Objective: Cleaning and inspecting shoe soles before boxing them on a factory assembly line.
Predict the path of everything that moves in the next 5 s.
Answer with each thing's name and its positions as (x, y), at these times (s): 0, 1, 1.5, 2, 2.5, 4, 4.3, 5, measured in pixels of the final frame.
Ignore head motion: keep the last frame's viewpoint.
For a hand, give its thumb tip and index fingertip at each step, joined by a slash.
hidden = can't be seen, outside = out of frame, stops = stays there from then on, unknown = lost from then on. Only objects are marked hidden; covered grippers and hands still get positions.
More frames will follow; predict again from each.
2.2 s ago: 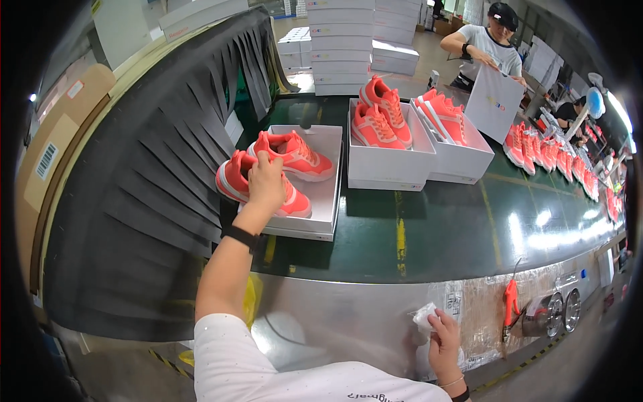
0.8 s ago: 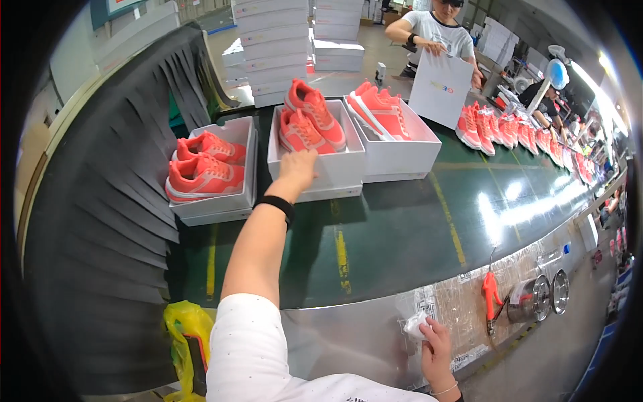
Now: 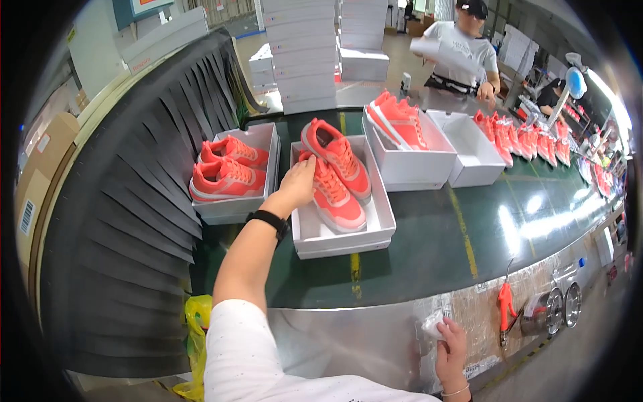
white wiping cloth: (433, 325) (470, 336) (466, 349) (463, 296) (458, 325) (461, 306) (451, 321) (451, 317)
coral sneaker: (333, 196) (424, 319) (425, 320) (412, 332) (413, 323) (396, 315) (311, 217) (284, 218)
coral sneaker: (340, 156) (340, 156) (340, 156) (340, 156) (340, 156) (340, 156) (340, 156) (300, 167)
left hand: (314, 185)/(313, 157) (415, 305)/(407, 287) (412, 301)/(416, 312) (402, 315)/(400, 327) (403, 313)/(413, 318) (391, 294)/(387, 288) (285, 221)/(294, 183) (287, 166)/(278, 144)
right hand: (444, 344)/(440, 328) (468, 356)/(479, 338) (459, 364)/(470, 351) (454, 316)/(454, 300) (453, 344)/(454, 331) (462, 320)/(466, 305) (455, 336)/(457, 318) (458, 334)/(457, 316)

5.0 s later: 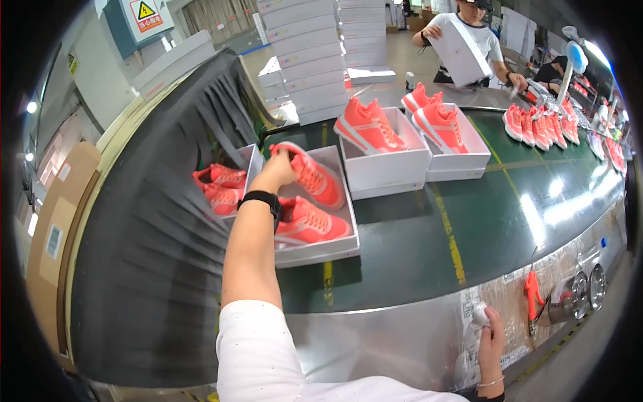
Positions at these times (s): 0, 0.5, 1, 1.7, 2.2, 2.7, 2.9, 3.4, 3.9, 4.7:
white wiping cloth: (480, 315) (484, 309) (511, 332) (468, 347) (460, 315) (473, 337) (483, 331) (454, 363) (456, 336) (451, 326)
coral sneaker: (311, 175) (292, 150) (446, 290) (447, 324) (436, 326) (442, 316) (460, 323) (457, 291) (274, 153) (273, 191)
white shoebox: (384, 161) (384, 161) (384, 161) (384, 161) (384, 161) (384, 161) (384, 161) (384, 161) (384, 161) (360, 165)
left hand: (299, 176)/(288, 154) (305, 152)/(288, 139) (449, 302)/(430, 286) (431, 313)/(431, 324) (422, 310)/(421, 322) (430, 304)/(432, 319) (447, 307)/(444, 319) (443, 276)/(442, 285) (262, 163)/(263, 153) (358, 167)/(358, 156)
right hand: (488, 331)/(487, 312) (491, 326)/(490, 307) (511, 348)/(516, 332) (468, 365)/(471, 354) (461, 331)/(458, 319) (471, 359)/(472, 344) (483, 350)/(485, 338) (464, 378)/(453, 372) (471, 352)/(462, 341) (466, 342)/(457, 331)

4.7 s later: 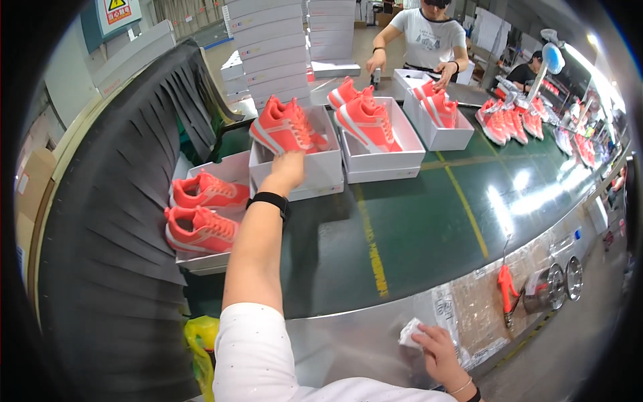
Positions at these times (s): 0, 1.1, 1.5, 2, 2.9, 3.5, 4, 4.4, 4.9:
white wiping cloth: (411, 334) (427, 330) (471, 323) (470, 295) (420, 349) (438, 366) (448, 336) (433, 324) (430, 313)
coral sneaker: (281, 130) (302, 195) (364, 243) (422, 328) (428, 320) (434, 307) (408, 300) (266, 191) (280, 221)
coral sneaker: (301, 123) (301, 123) (301, 123) (301, 123) (301, 123) (301, 123) (301, 123) (301, 123) (289, 174)
white shoebox: (299, 163) (301, 211) stops
left hand: (299, 166)/(299, 153) (291, 201)/(296, 162) (361, 232)/(349, 197) (409, 313)/(411, 316) (412, 310)/(419, 314) (427, 293)/(432, 298) (402, 280)/(397, 267) (266, 202)/(270, 165) (279, 162)/(273, 137)
right hand: (430, 350)/(417, 338) (442, 346)/(433, 336) (475, 341)/(476, 327) (463, 316)/(461, 302) (434, 357)/(431, 349) (439, 381)/(430, 375) (458, 351)/(449, 341) (447, 342)/(438, 331) (443, 331)/(435, 320)

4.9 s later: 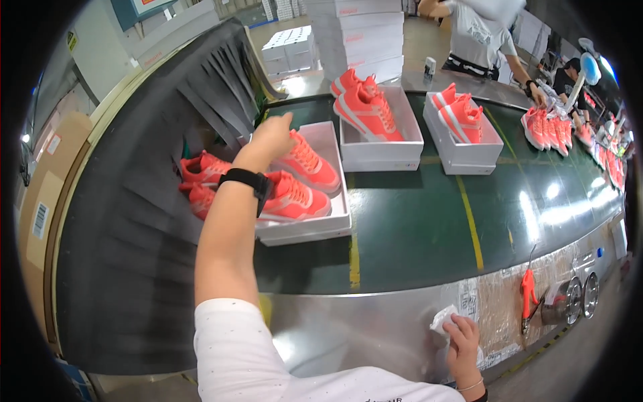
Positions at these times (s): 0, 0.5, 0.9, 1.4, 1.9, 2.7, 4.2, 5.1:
white wiping cloth: (442, 320) (451, 316) (473, 329) (460, 321) (488, 273) (464, 309) (432, 315) (452, 310)
coral sneaker: (305, 161) (289, 140) (412, 223) (430, 311) (426, 305) (448, 275) (275, 160) (275, 160)
white shoebox: (304, 193) (304, 193) (304, 193) (304, 193) (304, 193) (304, 193) (279, 185) (274, 172)
left hand: (294, 147)/(289, 121) (287, 142)/(280, 127) (405, 197)/(385, 188) (430, 295)/(430, 310) (431, 291)/(431, 306) (433, 271)/(444, 279) (322, 222)/(324, 215) (383, 180)/(379, 157)
right hand: (454, 340)/(447, 328) (459, 336)/(453, 324) (479, 348)/(478, 336) (462, 338)/(461, 327) (484, 294)/(483, 278) (466, 335)/(464, 325) (450, 334)/(435, 323) (462, 328)/(454, 316)

